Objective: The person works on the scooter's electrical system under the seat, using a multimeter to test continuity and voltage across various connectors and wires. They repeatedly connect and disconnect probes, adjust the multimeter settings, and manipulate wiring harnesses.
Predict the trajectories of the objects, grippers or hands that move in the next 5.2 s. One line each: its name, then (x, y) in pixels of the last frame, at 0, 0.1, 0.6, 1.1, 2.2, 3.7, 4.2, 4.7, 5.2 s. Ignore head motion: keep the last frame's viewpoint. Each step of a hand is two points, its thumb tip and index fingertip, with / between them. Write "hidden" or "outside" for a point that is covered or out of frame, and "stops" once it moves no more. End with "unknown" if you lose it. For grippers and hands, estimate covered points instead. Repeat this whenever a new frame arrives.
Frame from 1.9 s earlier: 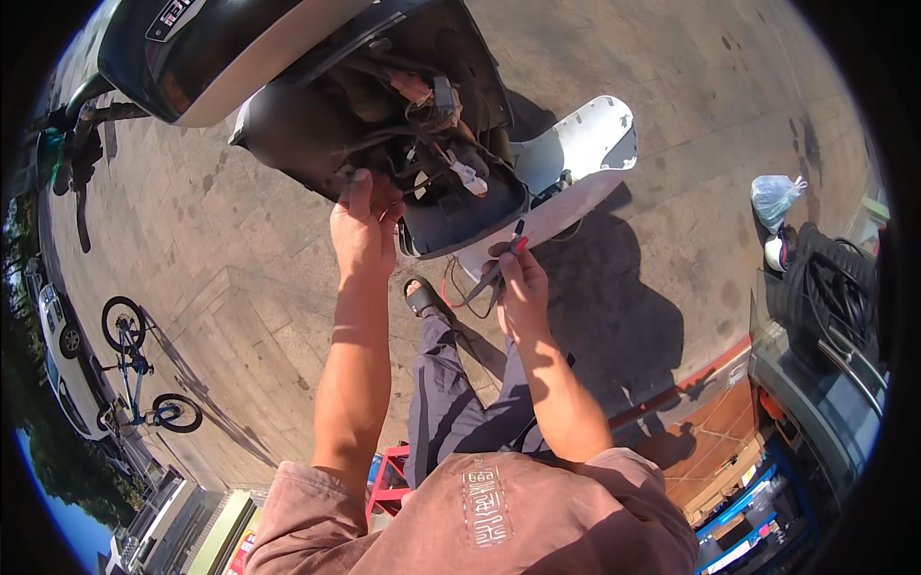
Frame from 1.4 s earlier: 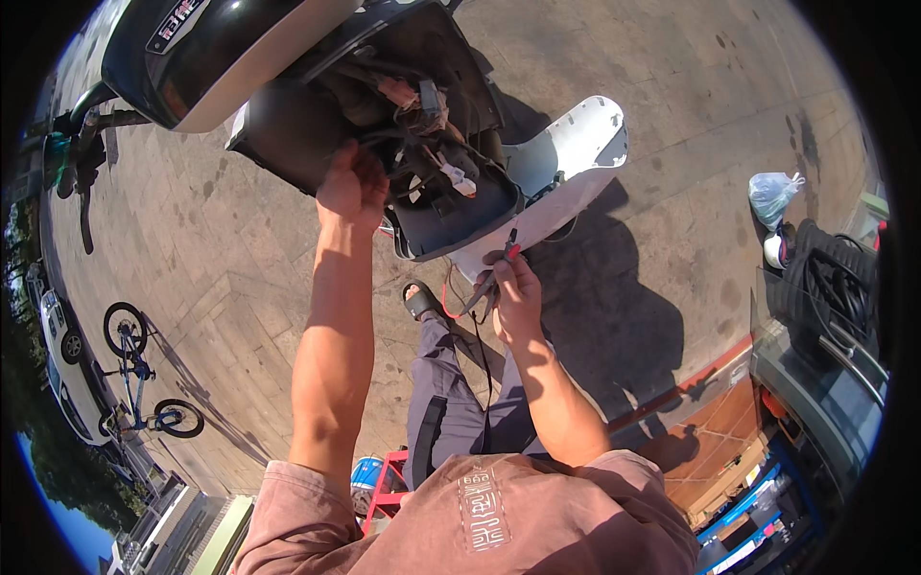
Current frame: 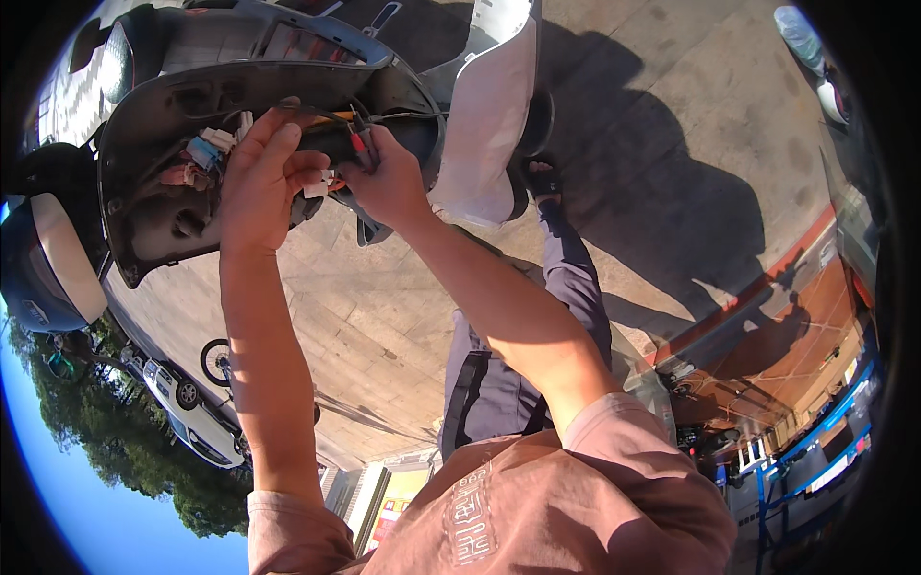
red and black multimeter probes: (360, 145) (357, 140) (378, 112) (379, 104) (400, 138) (395, 129) (392, 132) (395, 113) (397, 201)
slim gray pen-shaped tool: (368, 141) (365, 136) hidden hidden hidden hidden hidden hidden (384, 202)
white wiring connector: (319, 184) (322, 179) (329, 161) (330, 156) (348, 136) (329, 155) (335, 154) (337, 141) (306, 186)
red connector with wires: hidden hidden hidden hidden hidden (353, 158) (353, 160) (342, 174) (335, 176)
left hand: (292, 122)/(300, 106) (288, 135)/(296, 114) (342, 157)/(313, 148) (335, 174)/(321, 154) (328, 164)/(329, 151) (353, 182)/(347, 162) (343, 168)/(339, 148) (323, 175)/(322, 158) (314, 181)/(326, 175)
right hand: (349, 162)/(363, 150) (346, 155)/(359, 143) (352, 126)/(365, 131) (363, 118)/(378, 120) (358, 161)/(366, 143) (363, 159)/(364, 153) (360, 163)/(367, 157) (357, 135)/(372, 137) (377, 210)/(381, 201)

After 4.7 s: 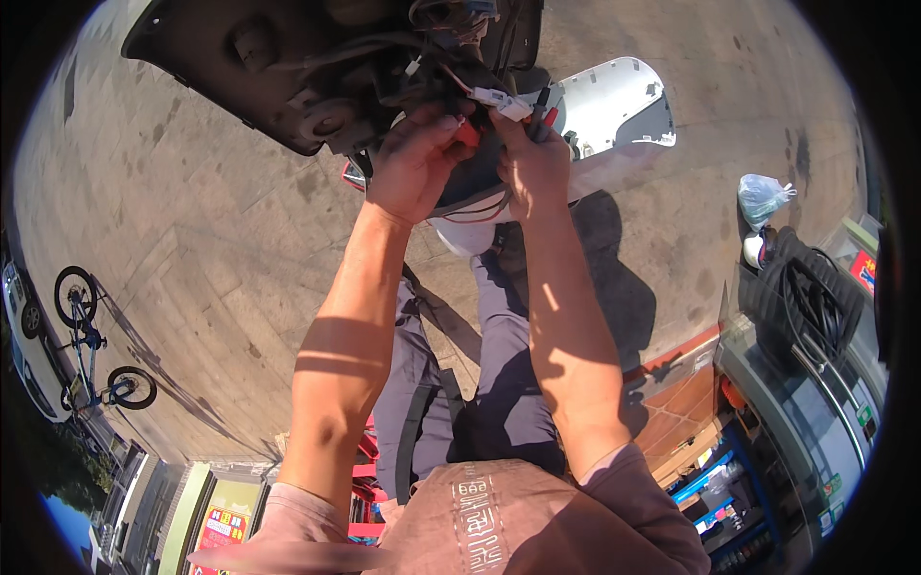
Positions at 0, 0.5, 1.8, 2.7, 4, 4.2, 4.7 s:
red and black multimeter probes: (548, 121) (518, 195) (491, 174) (555, 161) (493, 149) (491, 147) (500, 151)
slim gray pen-shaped tool: hidden (502, 188) hidden (479, 217) (488, 221) stops
white wiring connector: (501, 103) (474, 119) stops
red connector with wires: (466, 134) (454, 130) (445, 133) (449, 130) (451, 134) stops
left hand: (445, 120)/(454, 104) (426, 120)/(444, 122) (425, 116)/(441, 118) (436, 125)/(450, 113) (438, 128)/(446, 117) (437, 129)/(451, 116) (452, 128)/(460, 118)
right hand: (495, 111)/(500, 122) (499, 192)/(488, 185) (478, 186)/(477, 210) (526, 156)/(511, 176) (487, 167)/(491, 167) (483, 165)/(491, 164) (480, 163)/(482, 161)

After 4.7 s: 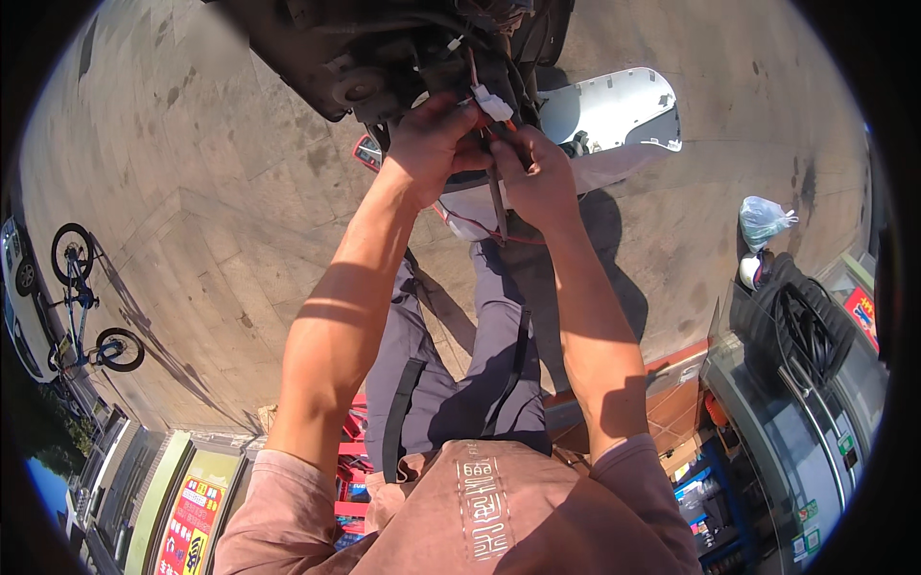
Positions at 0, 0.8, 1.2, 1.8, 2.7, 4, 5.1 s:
red and black multimeter probes: (515, 135) (541, 170) (563, 158) (516, 192) (547, 91) (553, 78) (551, 90)
slim gray pen-shaped tool: (497, 198) (505, 189) (513, 193) (479, 184) (521, 88) (533, 70) (534, 80)
white wiring connector: (492, 103) (492, 103) (492, 103) (492, 103) (492, 103) (492, 103) (479, 82)
red connector with wires: (472, 121) hidden hidden (463, 117) (448, 103) (469, 113) (466, 109)
left hand: (474, 108)/(482, 101) (492, 113)/(495, 100) (485, 109)/(492, 99) (448, 102)/(461, 99) (426, 97)/(428, 97) (450, 105)/(463, 91) (460, 95)/(466, 83)
right hand: (496, 145)/(498, 143) (541, 176)/(541, 170) (541, 182)/(535, 166) (489, 217)/(490, 199) (506, 104)/(524, 96) (517, 95)/(520, 93) (508, 102)/(517, 99)

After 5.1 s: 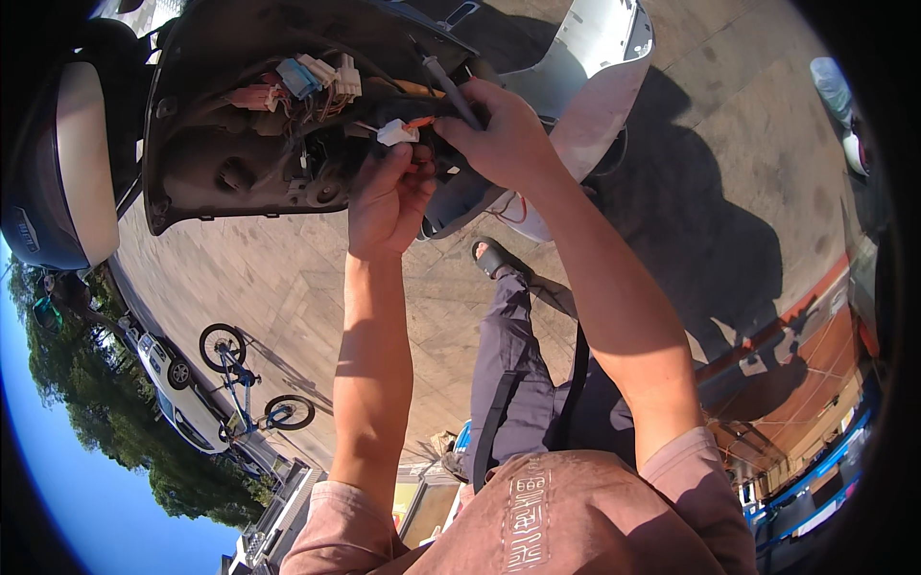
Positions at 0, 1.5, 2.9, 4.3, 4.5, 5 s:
red and black multimeter probes: (475, 86) hidden (499, 181) (516, 199) (519, 194) (484, 188)
slim gray pen-shaped tool: (450, 91) (461, 93) (478, 192) (490, 205) (499, 206) (476, 196)
red connector with wires: (417, 155) (414, 174) (415, 159) stops
left hand: (399, 150)/(405, 132) (399, 149)/(409, 146) (438, 187)/(452, 187) (417, 171)/(444, 161) (403, 168)/(433, 160) (419, 192)/(432, 176)
right hand: (435, 132)/(455, 116) (435, 128)/(458, 112) (462, 220)/(469, 199) (507, 228)/(501, 203) (503, 227)/(501, 207) (466, 220)/(471, 202)

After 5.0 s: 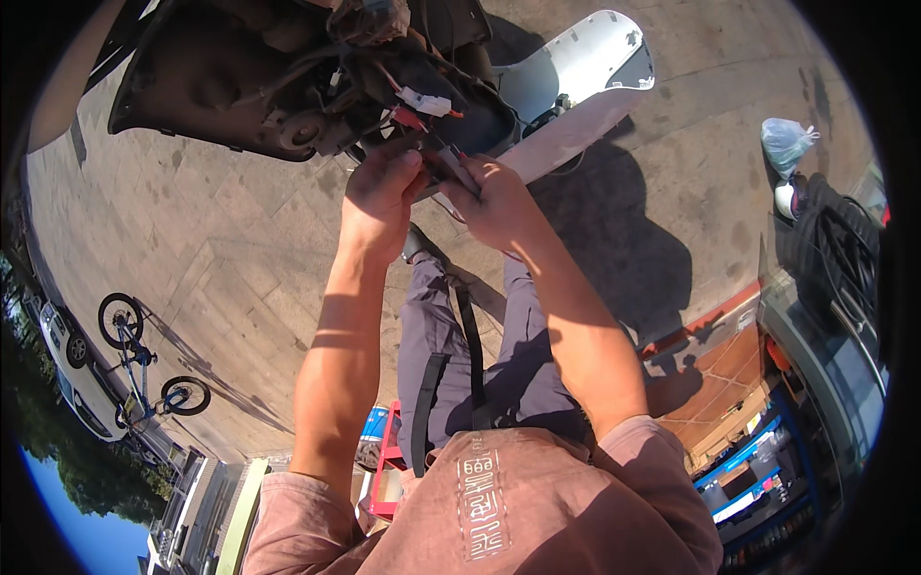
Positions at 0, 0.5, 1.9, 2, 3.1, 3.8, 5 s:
red and black multimeter probes: (468, 162) (471, 159) (471, 139) (471, 140) (476, 146) (477, 151) (488, 176)
slim gray pen-shaped tool: (458, 168) (460, 161) (469, 155) (469, 155) (467, 160) (474, 165) (509, 157)
left hand: (410, 151)/(421, 139) (430, 168)/(436, 158) (421, 161)/(438, 151) (421, 161)/(438, 151) (419, 157)/(434, 150) (409, 155)/(430, 155) (413, 151)/(435, 151)
right hand: (445, 190)/(448, 173) (435, 185)/(450, 176) (444, 182)/(455, 168) (443, 182)/(454, 167) (444, 183)/(453, 158) (447, 184)/(446, 161) (456, 177)/(469, 162)

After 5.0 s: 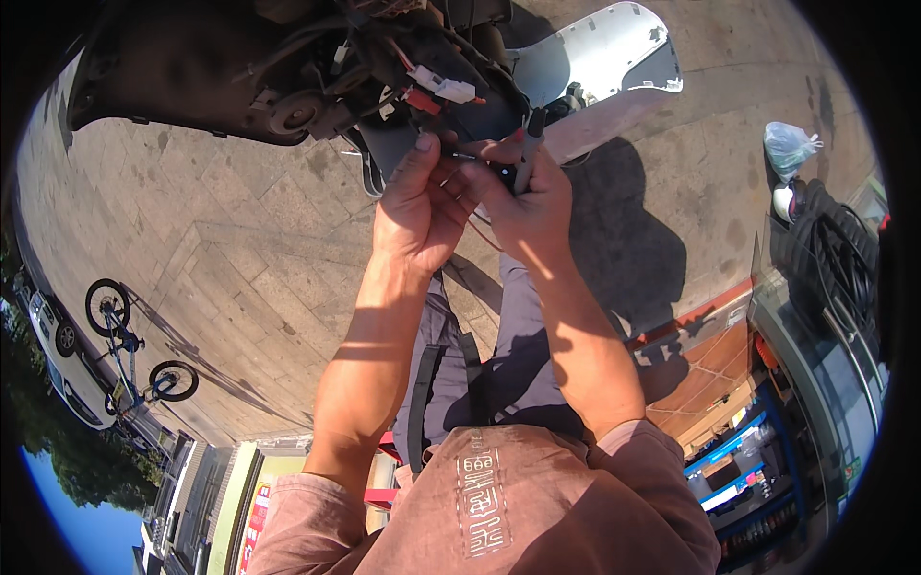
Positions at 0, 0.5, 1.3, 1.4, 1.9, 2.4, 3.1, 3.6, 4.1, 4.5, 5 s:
red and black multimeter probes: (504, 171) (515, 166) (520, 168) (521, 169) (511, 174) (515, 172) (516, 166) (498, 168) (517, 167) (518, 164) (516, 193)
slim gray pen-shaped tool: (528, 151) (552, 146) (559, 148) (562, 147) (539, 150) (522, 147) (543, 140) (516, 151) (541, 148) (538, 151) (557, 159)
left hand: (421, 139)/(445, 140) (414, 139)/(446, 139) (409, 133)/(448, 130) (407, 132)/(447, 130) (406, 134)/(442, 133) (429, 144)/(462, 134) (419, 140)/(449, 138) (424, 143)/(454, 137) (434, 147)/(450, 140) (457, 149)/(468, 142) (454, 146)/(463, 143)
right hand: (468, 169)/(484, 154) (487, 166)/(485, 148) (487, 167)/(481, 154) (486, 167)/(481, 153) (472, 174)/(474, 156) (486, 166)/(494, 150) (496, 175)/(493, 148) (479, 175)/(486, 149) (493, 166)/(500, 154) (497, 165)/(500, 151) (522, 176)/(525, 148)

